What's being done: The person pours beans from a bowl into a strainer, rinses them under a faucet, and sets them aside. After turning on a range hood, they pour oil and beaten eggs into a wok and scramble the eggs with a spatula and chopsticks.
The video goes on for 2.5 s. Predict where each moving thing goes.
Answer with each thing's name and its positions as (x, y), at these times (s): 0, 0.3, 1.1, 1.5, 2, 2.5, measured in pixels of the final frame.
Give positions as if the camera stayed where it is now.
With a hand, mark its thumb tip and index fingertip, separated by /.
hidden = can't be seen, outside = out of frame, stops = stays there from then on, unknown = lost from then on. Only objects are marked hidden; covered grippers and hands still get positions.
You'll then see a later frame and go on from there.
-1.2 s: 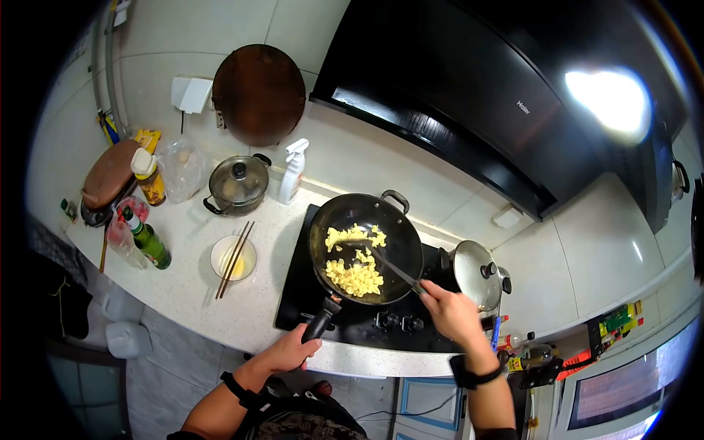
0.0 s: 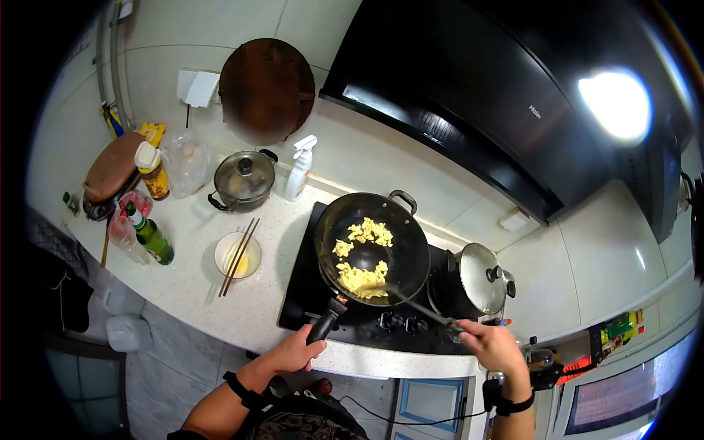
metal spatula: (411, 304) (396, 264) (385, 284) (402, 297) (418, 306) (401, 289)
right hand: (456, 334)/(454, 319) (418, 298)/(420, 286) (415, 320)/(415, 308) (437, 338)/(438, 324) (452, 342)/(452, 329) (433, 321)/(432, 307)

